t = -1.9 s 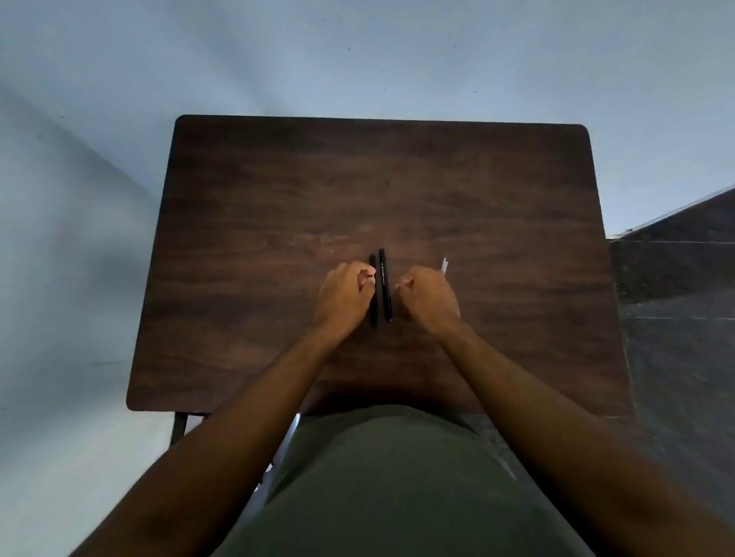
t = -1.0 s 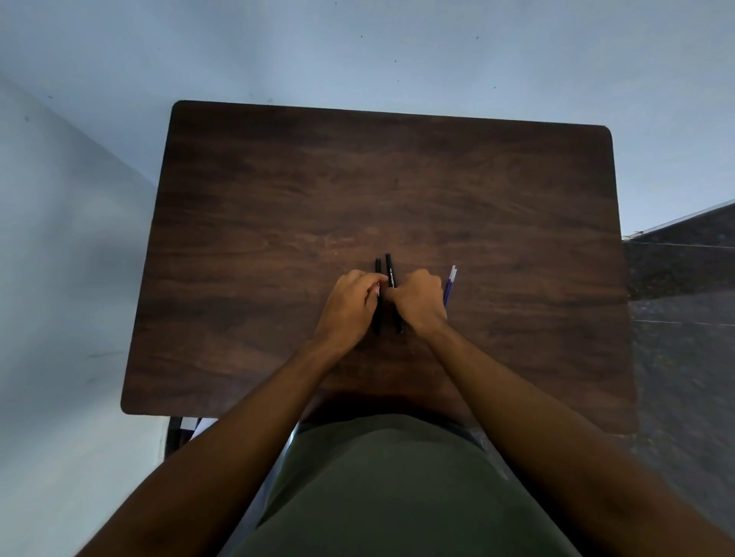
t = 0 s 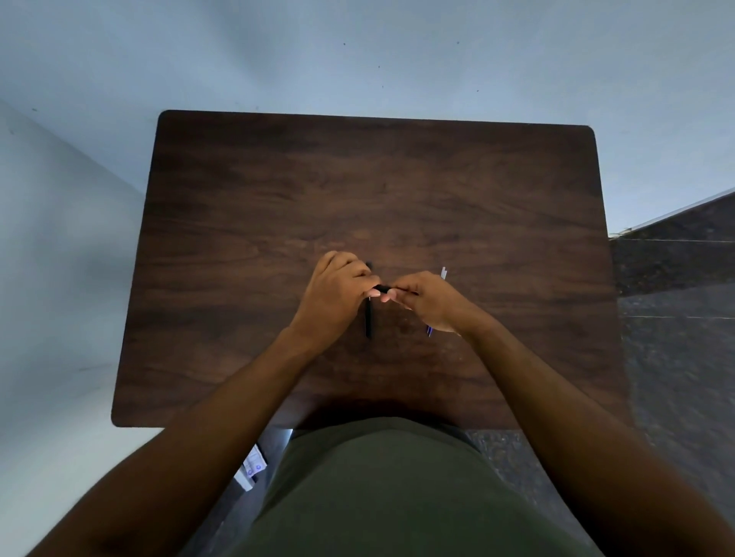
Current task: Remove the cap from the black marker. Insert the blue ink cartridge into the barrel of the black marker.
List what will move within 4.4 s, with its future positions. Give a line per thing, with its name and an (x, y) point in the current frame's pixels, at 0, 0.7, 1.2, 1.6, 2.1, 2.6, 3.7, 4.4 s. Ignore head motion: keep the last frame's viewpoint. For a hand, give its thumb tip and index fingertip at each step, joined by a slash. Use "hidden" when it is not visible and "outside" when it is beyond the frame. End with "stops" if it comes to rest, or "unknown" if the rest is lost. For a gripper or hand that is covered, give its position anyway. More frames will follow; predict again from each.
black marker barrel: (379, 288) (373, 278) (364, 274) (358, 279) (312, 249) (342, 267) (356, 267) (374, 266)
black marker cap: (406, 301) (398, 279) (391, 275) (385, 281) (432, 266) (410, 263) (397, 252) (392, 238)
black and blue marker tip section: hidden hidden hidden hidden (337, 246) (363, 264) (374, 252) (392, 259)
left hand: (375, 290)/(373, 281) (364, 279)/(367, 271) (359, 274)/(360, 271) (349, 279)/(353, 277) (303, 252)/(306, 242) (336, 269)/(338, 263) (362, 269)/(360, 262) (368, 269)/(367, 264)
right hand: (391, 290)/(385, 302) (400, 282)/(394, 280) (392, 280)/(386, 277) (387, 286)/(381, 281) (439, 271)/(432, 263) (416, 274)/(413, 268) (397, 257)/(402, 259) (396, 242)/(393, 257)

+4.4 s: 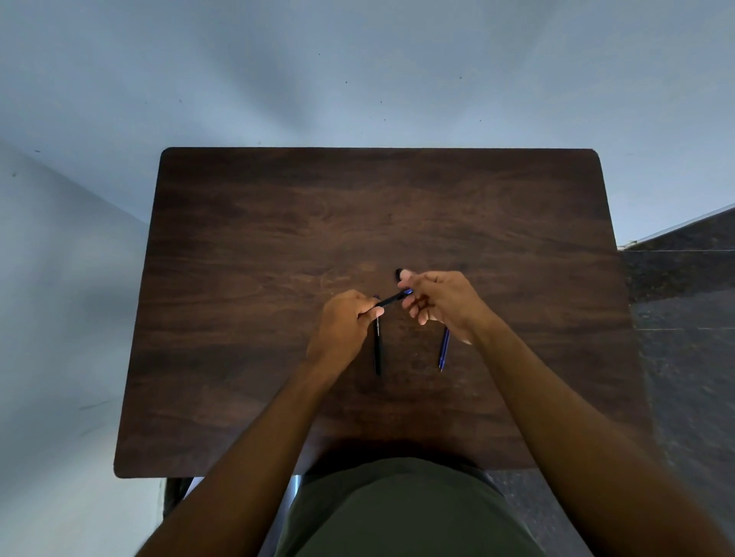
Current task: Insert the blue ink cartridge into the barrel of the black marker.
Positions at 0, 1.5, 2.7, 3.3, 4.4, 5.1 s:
left hand: (377, 306)/(375, 300) (374, 288)/(365, 292) (380, 300)/(377, 298) stops
right hand: (405, 279)/(402, 293) (397, 296)/(396, 307) (399, 306)/(394, 294) (394, 303)/(389, 294) (401, 287)/(395, 301) (402, 298)/(397, 299)

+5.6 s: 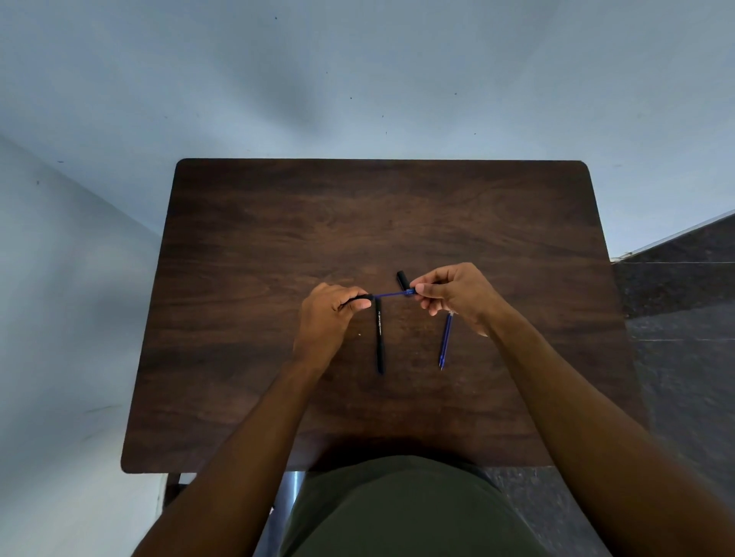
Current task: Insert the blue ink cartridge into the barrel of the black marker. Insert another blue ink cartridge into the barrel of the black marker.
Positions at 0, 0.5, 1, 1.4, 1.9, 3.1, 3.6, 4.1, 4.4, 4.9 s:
black marker barrel: (359, 297) (351, 295) (372, 298) (352, 297) (365, 309) (318, 310) (324, 310) (345, 305) (377, 306) (387, 301)
black and blue marker tip section: (412, 292) (424, 292) (414, 292) (416, 292) (399, 298) (397, 296) (389, 298) (424, 277) (437, 283) (433, 290)
blue ink cartridge: (389, 295) (396, 294) (399, 294) (391, 295) (386, 302) (336, 289) (332, 294) (346, 299) stops
left hand: (367, 298)/(368, 295) (368, 299)/(364, 286) (388, 301)/(381, 284) (355, 293)/(357, 284) (375, 308)/(373, 304) (330, 304)/(324, 306) (330, 310)/(322, 314) (357, 309)/(346, 294) (371, 310)/(369, 289) (376, 307)/(381, 293)
right hand: (423, 290)/(417, 291) (431, 292)/(425, 291) (422, 293)/(417, 293) (426, 293)/(420, 293) (409, 300)/(403, 300) (410, 299)/(404, 297) (406, 303)/(399, 299) (433, 283)/(431, 281) (440, 287)/(440, 288) (429, 296)/(432, 294)

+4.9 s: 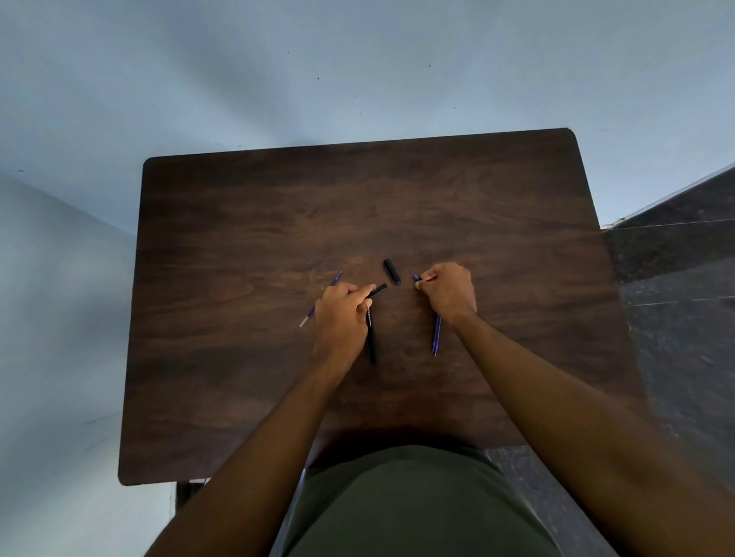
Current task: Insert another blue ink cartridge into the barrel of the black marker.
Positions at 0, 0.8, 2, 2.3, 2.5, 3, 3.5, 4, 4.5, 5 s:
black marker barrel: (374, 292) (381, 309) (372, 306) (371, 304) (371, 303) (380, 306) (374, 302) (374, 300) (369, 303) (364, 306)
blue ink cartridge: (436, 325) (436, 325) (420, 297) (417, 295) (416, 289) (404, 298) (400, 292) (395, 291) (391, 295) (385, 295)
left hand: (363, 299)/(367, 284) (381, 310)/(381, 293) (374, 304)/(372, 296) (372, 303)/(373, 296) (371, 303)/(371, 296) (380, 306)/(381, 298) (373, 302)/(374, 292) (371, 301)/(372, 291) (366, 304)/(367, 294) (364, 308)/(363, 298)
right hand: (418, 282)/(421, 280) (449, 305)/(453, 311) (422, 300)/(419, 298) (420, 290)/(414, 288) (427, 284)/(417, 284) (410, 290)/(398, 288) (424, 286)/(427, 282) (412, 286)/(408, 285) (409, 289)/(408, 288) (434, 278)/(431, 285)

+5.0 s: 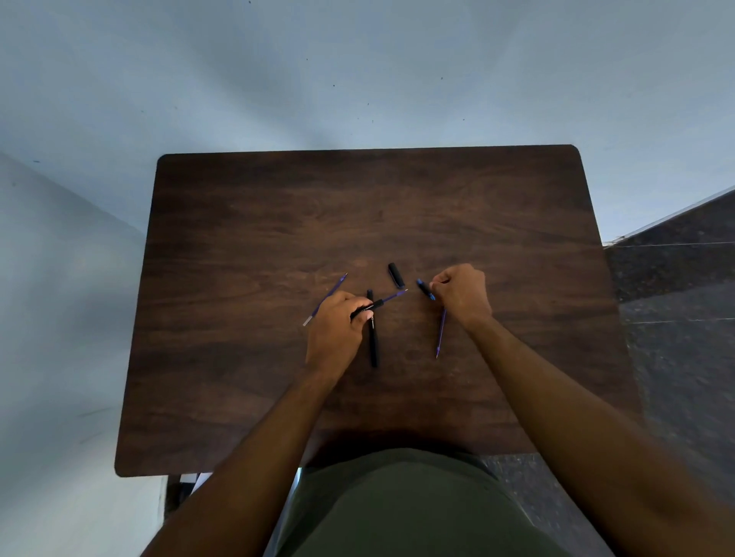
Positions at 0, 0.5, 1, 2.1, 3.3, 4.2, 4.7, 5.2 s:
black and blue marker tip section: (426, 289) (420, 285) (408, 288) (406, 294) (390, 300) stops
right hand: (438, 284)/(434, 291) (423, 291)/(430, 299) (418, 287)/(417, 289) (415, 295)/(413, 294) (400, 300)/(397, 296) (403, 305)/(401, 300) (395, 290)/(400, 303) (398, 289)/(402, 309)

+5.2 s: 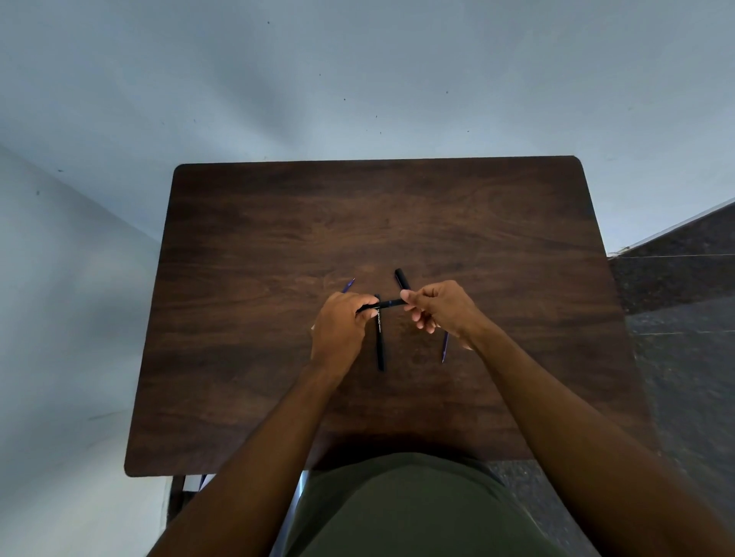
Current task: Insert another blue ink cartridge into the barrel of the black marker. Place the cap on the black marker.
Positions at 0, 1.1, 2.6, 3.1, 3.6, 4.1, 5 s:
black marker barrel: (373, 307) (374, 305) (373, 309) (376, 311) (364, 311) (345, 314) (345, 304)
black and blue marker tip section: (399, 302) (397, 302) (395, 295) (396, 296) (382, 294) (368, 298) (370, 295)
left hand: (372, 308)/(376, 298) (371, 307)/(375, 298) (377, 317)/(376, 303) (381, 317)/(379, 307) (366, 319)/(362, 310) (349, 317)/(347, 309) (345, 306)/(348, 299)
right hand: (405, 293)/(408, 312) (404, 305)/(405, 304) (406, 291)/(400, 288) (407, 291)/(399, 290) (420, 284)/(420, 287) (398, 287)/(404, 279) (403, 283)/(392, 294)

